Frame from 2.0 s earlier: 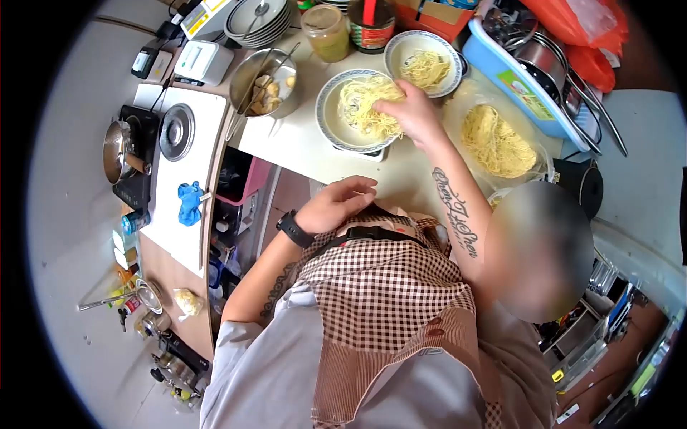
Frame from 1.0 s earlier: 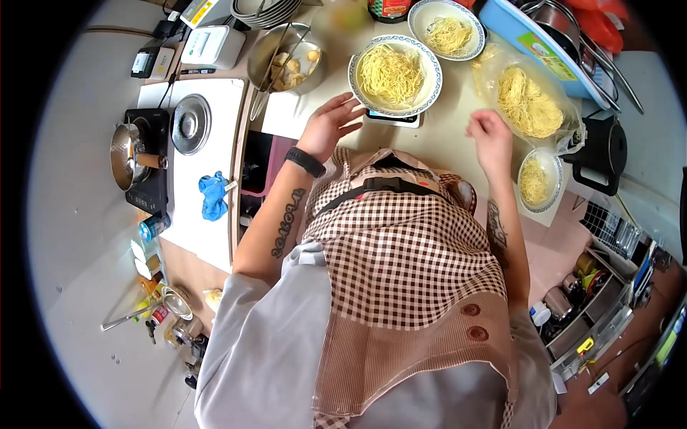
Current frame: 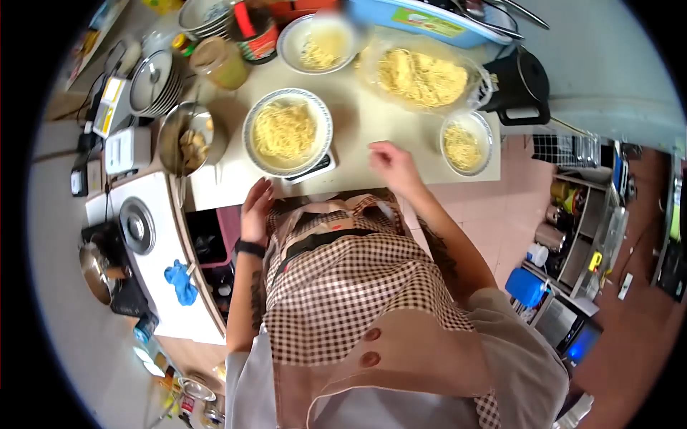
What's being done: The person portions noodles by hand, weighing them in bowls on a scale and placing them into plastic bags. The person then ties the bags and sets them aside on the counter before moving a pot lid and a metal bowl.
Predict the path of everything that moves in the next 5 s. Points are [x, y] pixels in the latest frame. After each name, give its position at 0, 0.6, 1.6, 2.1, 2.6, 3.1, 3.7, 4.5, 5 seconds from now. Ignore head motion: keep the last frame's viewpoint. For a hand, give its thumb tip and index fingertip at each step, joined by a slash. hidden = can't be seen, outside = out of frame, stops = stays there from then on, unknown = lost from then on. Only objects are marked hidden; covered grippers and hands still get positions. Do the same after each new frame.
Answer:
loose noodle strands: hidden [470, 139] [605, 136] [543, 128] [504, 112] [586, 109] hidden hidden hidden
left hand: [267, 193]/[265, 179] [338, 184]/[342, 172] [465, 154]/[469, 135] [462, 162]/[468, 149] [460, 168]/[463, 155] [453, 183]/[458, 170] [280, 232]/[276, 219] [249, 219]/[245, 208] [290, 197]/[286, 177]
right hand: [376, 157]/[375, 147] [478, 133]/[479, 133] [627, 146]/[622, 140] [547, 120]/[539, 115] [502, 121]/[500, 125] [626, 122]/[613, 129] [295, 112]/[293, 103] [468, 149]/[475, 144] [494, 153]/[495, 153]

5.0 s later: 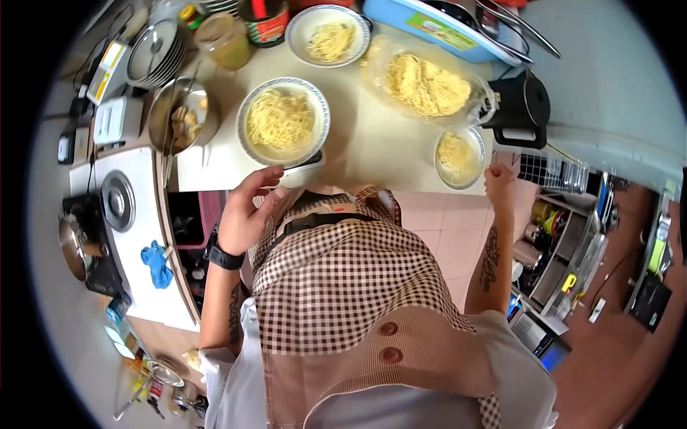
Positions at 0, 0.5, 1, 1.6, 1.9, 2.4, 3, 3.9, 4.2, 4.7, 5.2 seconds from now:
small clear plastic bag: hidden hidden hidden hidden hidden hidden hidden outside hidden [290, 61] [222, 202]
loose noodle strands: hidden [540, 168] [492, 156] [587, 189] [546, 160] hidden hidden hidden hidden hidden hidden
left hand: [282, 191]/[280, 169] [451, 169]/[459, 150] [481, 161]/[481, 156] [455, 165]/[463, 155] [433, 185]/[434, 172] [274, 214]/[271, 198] [224, 217]/[222, 205] [244, 217]/[242, 207] [243, 207]/[241, 197] [308, 124]/[281, 69] [193, 204]/[199, 192]
right hand: [487, 170]/[487, 170] [554, 173]/[555, 169] [493, 162]/[493, 159] [599, 208]/[605, 184] [572, 174]/[550, 134] [311, 119]/[309, 95] [316, 139]/[320, 147] outside unknown

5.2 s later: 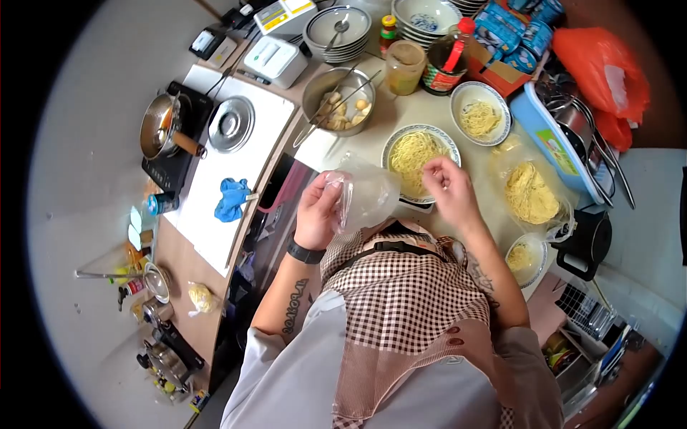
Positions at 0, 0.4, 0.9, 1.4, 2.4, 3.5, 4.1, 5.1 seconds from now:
bunch of yellow noodles: [413, 159] [413, 159] [413, 159] [413, 159] [455, 168] [431, 163] [445, 179] [438, 206]
small clear plastic bag: [365, 195] [361, 179] [383, 204] [355, 210] [376, 165] [433, 162] [446, 178] [442, 203]
left hand: [340, 181]/[350, 176] [364, 215]/[355, 189] [336, 197]/[341, 189] [323, 193]/[323, 188] [358, 169]/[357, 165] [412, 155]/[414, 147] [448, 151]/[462, 144] [464, 180]/[472, 161]
right hand: [419, 180]/[422, 172] [386, 192]/[379, 190] [425, 192]/[424, 176] [386, 225]/[384, 208] [454, 168]/[450, 140] [462, 162]/[473, 149] [469, 151]/[465, 134] [469, 171]/[458, 172]

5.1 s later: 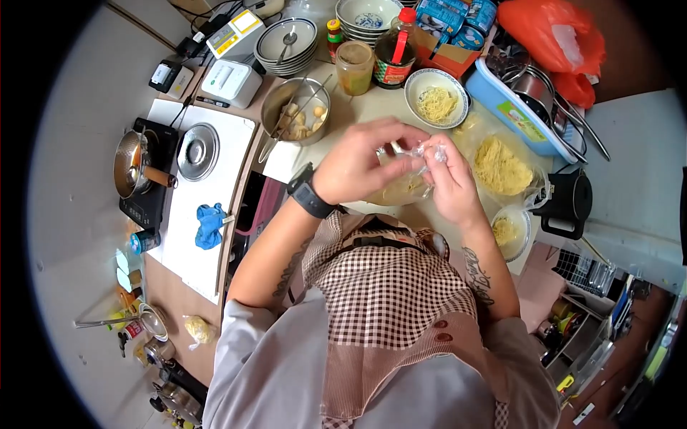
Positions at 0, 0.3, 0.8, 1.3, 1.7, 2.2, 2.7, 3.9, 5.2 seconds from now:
bunch of yellow noodles: [400, 189] [412, 188] [400, 182] [345, 212] [271, 221] [172, 303] [172, 303] [172, 303] hidden
small clear plastic bag: [404, 184] [415, 185] [401, 179] [345, 215] [274, 222] [172, 303] [172, 303] [172, 303] hidden
bunch of yellow noodles: hidden hidden hidden hidden hidden hidden [519, 170] [401, 146] [389, 157]
white bowl with blue rim: [509, 233] [509, 233] [509, 233] [509, 233] [509, 233] [509, 233] [509, 233] [509, 233] [494, 226]
left hand: [420, 157]/[425, 137] [423, 168]/[423, 148] [406, 133]/[416, 134] [344, 212]/[352, 182] [266, 242]/[261, 238] [187, 291]/[185, 297] [283, 211]/[284, 209] [329, 214]/[330, 213] [360, 188]/[359, 185]
right hand: [427, 149]/[416, 153] [434, 148]/[422, 162] [423, 158]/[425, 154] [371, 272]/[369, 267] [372, 230]/[359, 215] [361, 219]/[358, 214] [505, 172]/[509, 172] [423, 147]/[420, 138] [469, 230]/[472, 221]

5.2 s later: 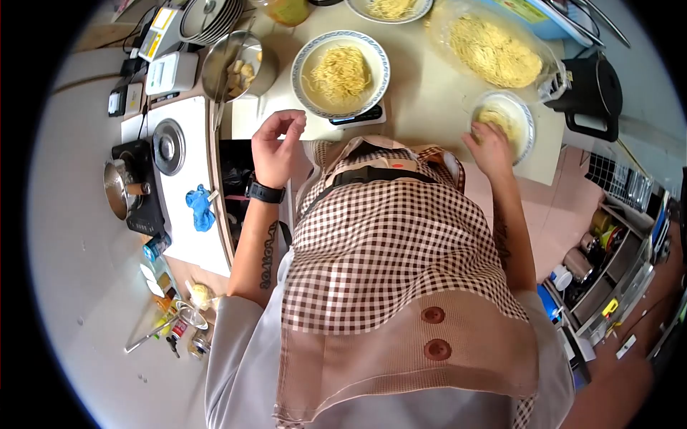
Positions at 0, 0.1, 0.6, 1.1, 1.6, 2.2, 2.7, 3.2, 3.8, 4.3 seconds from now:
white bowl with blue rim: [502, 127] [495, 124] [481, 125] stops
small clump of noodles: [494, 120] [492, 120] [535, 127] [556, 131] [570, 117] [563, 115] [575, 119] [620, 134] [574, 122] [640, 174]
left hand: [301, 120]/[302, 116] [310, 116]/[311, 112] [475, 133]/[480, 118] [469, 116]/[476, 105] [503, 111]/[510, 99] [488, 92]/[492, 93] [504, 102]/[496, 99] [490, 115]/[479, 120] [493, 98]/[486, 115] [484, 99]/[477, 113]
right hand: [472, 136]/[475, 125] [475, 135]/[477, 122] [517, 129]/[516, 126] [539, 133]/[541, 123] [500, 121]/[502, 114] [518, 125]/[516, 122] [511, 132]/[509, 122] [600, 141]/[597, 140] [513, 126]/[513, 114] [624, 171]/[621, 147]

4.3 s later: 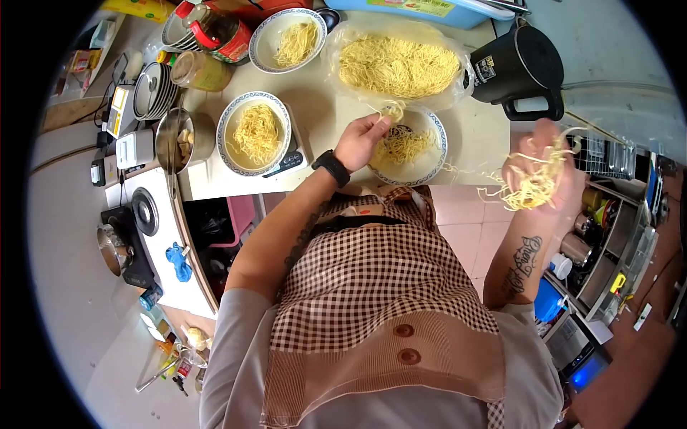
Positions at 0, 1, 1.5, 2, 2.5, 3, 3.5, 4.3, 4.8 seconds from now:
left hand: [390, 121]/[389, 136] [413, 142]/[417, 134] [413, 151]/[419, 144] [418, 152]/[420, 148] [413, 148]/[420, 141] [400, 131]/[407, 136] [414, 147]/[419, 148] [293, 79]/[304, 91] [222, 146]/[224, 129]
right hand: [557, 162]/[546, 132] [247, 126]/[251, 110] [332, 135]/[338, 135] [160, 120]/[166, 114] [343, 108]/[341, 96] [434, 130]/[431, 123] [380, 6]/outside [369, 108]/[338, 122] [245, 131]/[246, 119]

